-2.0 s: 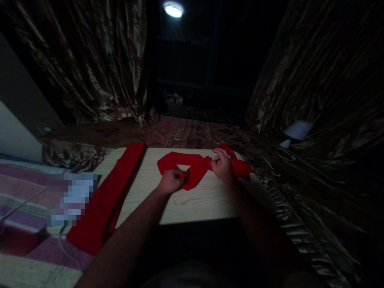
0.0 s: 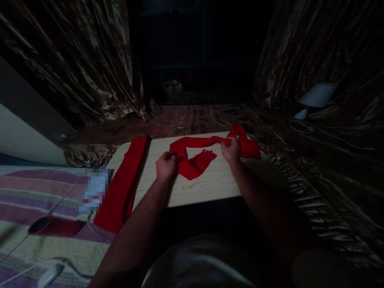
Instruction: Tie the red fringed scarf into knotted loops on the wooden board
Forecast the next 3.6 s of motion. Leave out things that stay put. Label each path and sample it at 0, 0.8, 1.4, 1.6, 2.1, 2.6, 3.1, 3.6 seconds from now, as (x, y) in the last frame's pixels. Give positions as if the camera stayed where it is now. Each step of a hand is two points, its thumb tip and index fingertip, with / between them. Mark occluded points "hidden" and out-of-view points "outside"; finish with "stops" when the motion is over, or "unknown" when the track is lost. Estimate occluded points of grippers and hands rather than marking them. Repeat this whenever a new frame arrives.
left hand: (175, 156)/(175, 154) (171, 155)/(171, 153) (178, 160)/(177, 158) (177, 161)/(177, 158) (179, 162)/(180, 157) (181, 161)/(181, 156) (177, 159)/(171, 150) (171, 156)/(167, 149)
right hand: (223, 142)/(225, 139) (217, 149)/(214, 147) (220, 150)/(224, 142) (221, 150)/(223, 141) (198, 162)/(196, 157) (201, 181)/(202, 176) (210, 183)/(200, 176) (213, 169)/(210, 168)

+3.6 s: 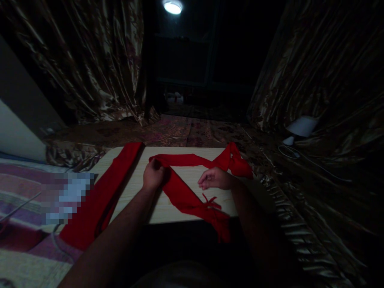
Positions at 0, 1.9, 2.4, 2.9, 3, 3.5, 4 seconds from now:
red fringed scarf: (187, 160) (187, 160) (184, 150) (185, 151) (187, 150) (188, 157) (193, 161)
right hand: (203, 186)/(200, 184) (215, 156)/(213, 157) (206, 158)/(206, 153) (233, 169)/(228, 157) (233, 170)/(224, 160) (212, 197)/(204, 187) (180, 204)/(177, 196)

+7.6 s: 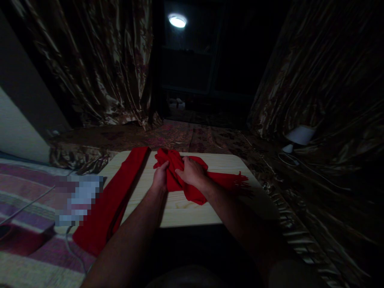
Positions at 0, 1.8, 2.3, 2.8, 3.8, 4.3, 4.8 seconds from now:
red fringed scarf: (180, 174) hidden (190, 167) (191, 167) (188, 167) (186, 167) (190, 170)
left hand: (171, 161)/(173, 158) (148, 165)/(138, 167) (131, 163)/(120, 163) (154, 163)/(154, 167) (177, 162)/(183, 159) (176, 161)/(182, 158) (180, 163)/(187, 159)

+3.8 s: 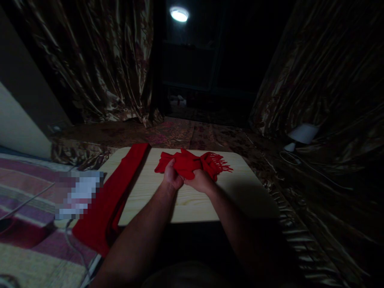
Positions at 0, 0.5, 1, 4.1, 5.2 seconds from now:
red fringed scarf: (188, 164) (186, 163) (190, 167) (183, 168) (195, 171)

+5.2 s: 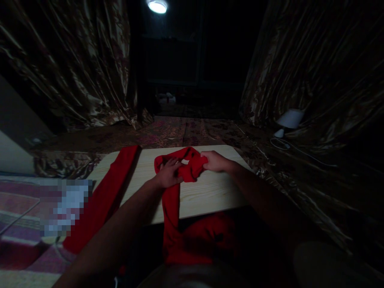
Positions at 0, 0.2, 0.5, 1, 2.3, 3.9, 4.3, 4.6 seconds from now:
red fringed scarf: (187, 168) (186, 164) (188, 171) (176, 174) (191, 168) (198, 178) (195, 176) (196, 173)
left hand: (182, 180)/(182, 167) (181, 177)/(181, 165) (181, 161)/(178, 164) unknown
right hand: (203, 167)/(200, 163) (202, 165)/(197, 159) (195, 175)/(196, 176) (186, 188)/(182, 176) (215, 154)/(210, 151) (216, 129)/(211, 123) (176, 147)/(169, 140) (191, 151)/(191, 147)

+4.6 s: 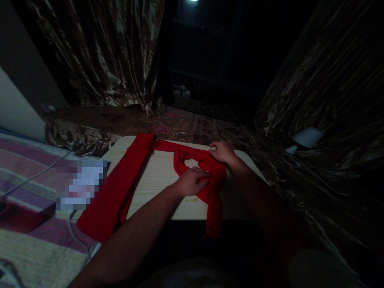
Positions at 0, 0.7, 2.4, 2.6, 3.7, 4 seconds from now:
red fringed scarf: (213, 174) (211, 178) (203, 178) stops
left hand: (208, 181)/(213, 178) (201, 173)/(203, 173) (176, 155)/(175, 149) (171, 155)/(166, 151) unknown
right hand: (209, 150)/(210, 147) (216, 164)/(215, 152) (217, 164)/(216, 169) (218, 164)/(217, 169) (219, 164)/(217, 162) (219, 164)/(217, 161)

